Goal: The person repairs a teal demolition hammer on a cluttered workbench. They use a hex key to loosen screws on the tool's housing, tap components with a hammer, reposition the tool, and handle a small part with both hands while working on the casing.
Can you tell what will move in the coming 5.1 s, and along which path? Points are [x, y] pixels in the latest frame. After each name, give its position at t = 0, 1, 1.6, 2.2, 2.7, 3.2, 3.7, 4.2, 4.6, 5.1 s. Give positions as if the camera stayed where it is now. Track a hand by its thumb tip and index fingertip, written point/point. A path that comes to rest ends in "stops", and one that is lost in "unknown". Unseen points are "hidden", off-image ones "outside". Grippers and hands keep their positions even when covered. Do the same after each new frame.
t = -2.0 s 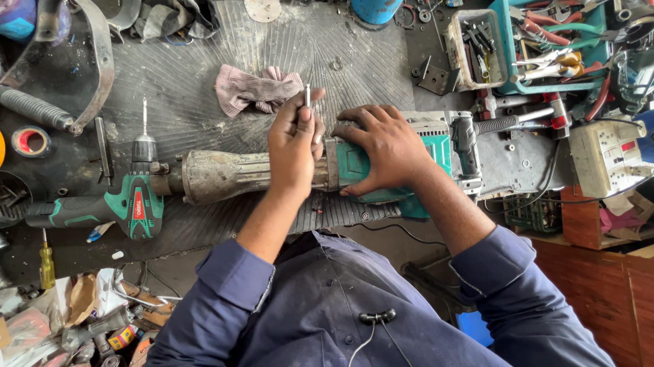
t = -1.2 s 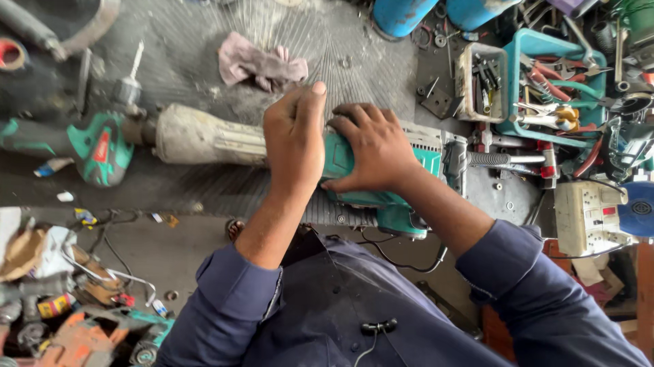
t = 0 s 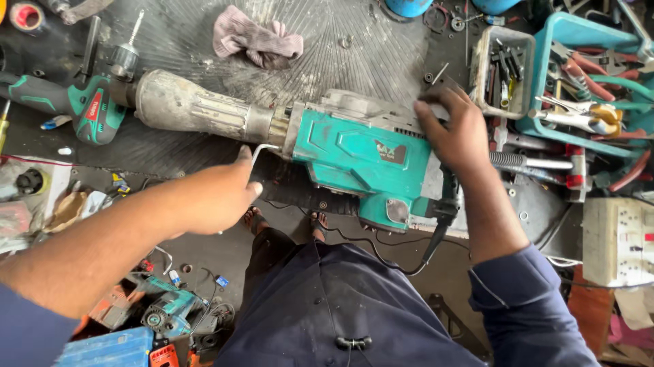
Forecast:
teal demolition hammer: [305, 138] [301, 145] [306, 133] [306, 131] [318, 137] [342, 110] [331, 125] [307, 151] [299, 141] [293, 126]
silver L-shaped hex key: [251, 171] [254, 190] [245, 165] [251, 219] [211, 207] [173, 191] [201, 175] [195, 157] [165, 72] [220, 67]
left hand: [257, 184]/[246, 161] [260, 195]/[259, 193] [256, 174]/[259, 176] [248, 223]/[246, 215] [213, 220]/[205, 204] [171, 191]/[180, 181] [194, 189]/[201, 176] [197, 151]/[214, 139] [204, 86]/[218, 82] [218, 59]/[242, 52]
right hand: [414, 107]/[422, 99] [428, 118]/[430, 122] [440, 237]/[442, 187] [430, 218]/[435, 192] [516, 181]/[476, 203] [510, 135]/[476, 150] [444, 168]/[455, 173] [433, 153]/[454, 157] [445, 142]/[476, 137] [383, 192]/[397, 193]

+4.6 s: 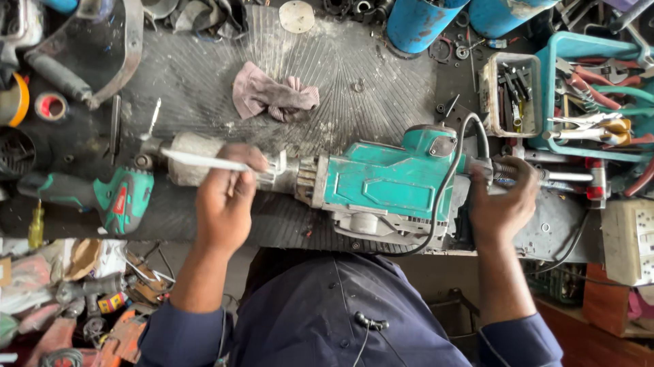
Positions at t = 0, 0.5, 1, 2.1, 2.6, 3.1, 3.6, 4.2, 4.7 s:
silver L-shaped hex key: [217, 163] [261, 143] [291, 119] [293, 174] [279, 244] [291, 204] [287, 210] [294, 199] [288, 206]
left hand: [255, 171]/[263, 161] [259, 138]/[280, 126] [291, 116]/[306, 117] [318, 70]/[313, 109] [285, 294]/[290, 288] [314, 234]/[298, 213] [308, 226]/[280, 194] [314, 210]/[288, 184] [287, 220]/[285, 197]
right hand: [470, 171]/[501, 163] [423, 233]/[435, 231] [395, 218]/[409, 202] [369, 234]/[379, 159] [354, 235]/[358, 151] [367, 179]/[384, 139] [392, 141]/[414, 121] [393, 133]/[413, 114] [393, 129]/[413, 112]

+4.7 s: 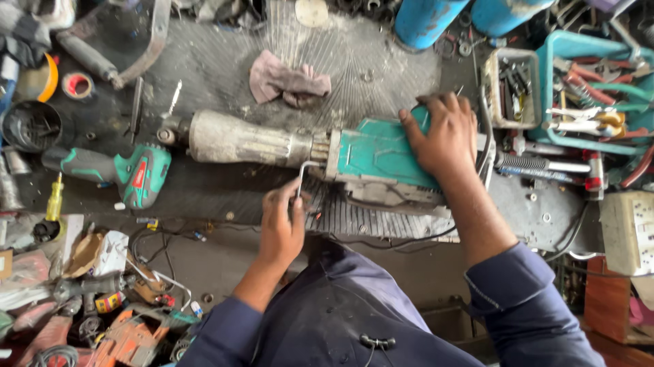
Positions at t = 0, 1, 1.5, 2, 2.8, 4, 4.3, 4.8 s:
silver L-shaped hex key: [299, 189] [298, 194] [293, 200] [292, 195] [259, 154] [305, 111] [301, 113] [300, 116]
left hand: [297, 203]/[297, 179] [296, 207]/[304, 198] [295, 208]/[302, 200] [294, 230]/[303, 216] [264, 157]/[259, 156] [303, 67]/[314, 88] [301, 60]/[311, 79] [301, 65]/[311, 80]

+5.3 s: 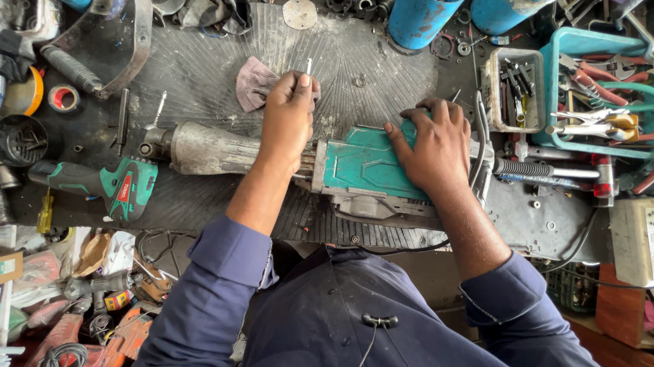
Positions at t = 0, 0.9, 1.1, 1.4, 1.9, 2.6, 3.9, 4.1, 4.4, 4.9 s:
silver L-shaped hex key: [307, 117] hidden hidden hidden [296, 107] hidden [285, 92] [284, 96] [283, 105] [282, 118]
left hand: [305, 76]/[314, 94] [292, 62]/[307, 97] [293, 45]/[308, 84] [302, 41]/[297, 93] [315, 98]/[299, 125] [270, 86]/[287, 130] [316, 73]/[289, 109] [306, 81]/[286, 114] [303, 82]/[287, 111] [272, 111]/[278, 119]
right hand: [389, 129]/[406, 115] [375, 123]/[397, 112] [344, 129]/[360, 119] [318, 137]/[338, 144] [328, 140]/[345, 140] [349, 102]/[371, 100] [394, 98]/[405, 93] [396, 99]/[405, 94] [393, 98]/[405, 93] [385, 97]/[398, 94]

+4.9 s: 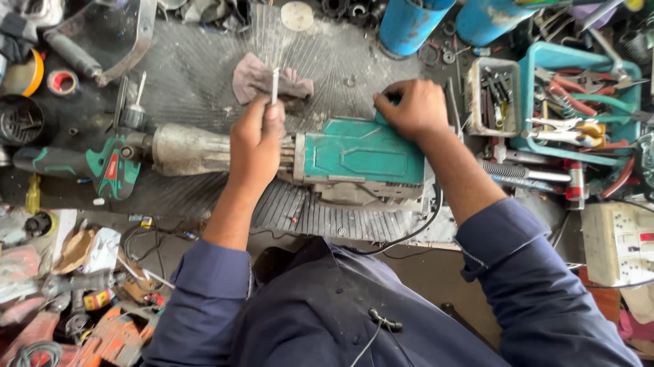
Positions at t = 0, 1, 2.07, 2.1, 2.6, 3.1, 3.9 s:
silver L-shaped hex key: [274, 107] [283, 76] [276, 74] [276, 74] [275, 82] [275, 82] hidden
left hand: [265, 100]/[270, 109] [286, 52]/[292, 74] [273, 54]/[287, 75] [273, 52]/[288, 75] unknown

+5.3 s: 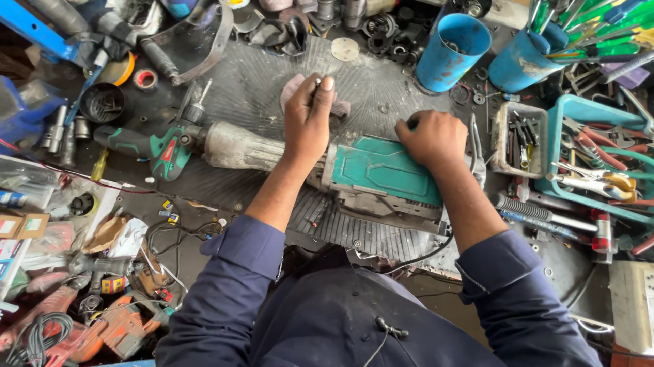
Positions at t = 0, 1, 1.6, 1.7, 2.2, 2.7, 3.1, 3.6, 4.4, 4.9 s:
silver L-shaped hex key: [317, 90] [304, 114] [306, 119] [307, 117] [317, 120] [317, 120] [314, 128] stops
club hammer with dark blue handle: [547, 227] [547, 227] [552, 230] [540, 228] [630, 210] [363, 18] [310, 26] [312, 45] [313, 51] [329, 67]
red-headed mallet with ribbed grip: [559, 219] [591, 224] [603, 215] [569, 214] stops
left hand: [332, 75]/[327, 98] [318, 116]/[319, 115] [322, 122]/[318, 120] [322, 120]/[321, 119] [315, 135]/[321, 116] [314, 138]/[321, 116] [313, 138]/[320, 115] [306, 139]/[317, 125] [303, 141]/[316, 126] outside/[328, 3]
right hand: [392, 120]/[407, 122] [504, 214]/[525, 202] [504, 220]/[531, 199] [507, 225]/[527, 199] outside outside outside outside [328, 2]/[310, 41] [375, 92]/outside

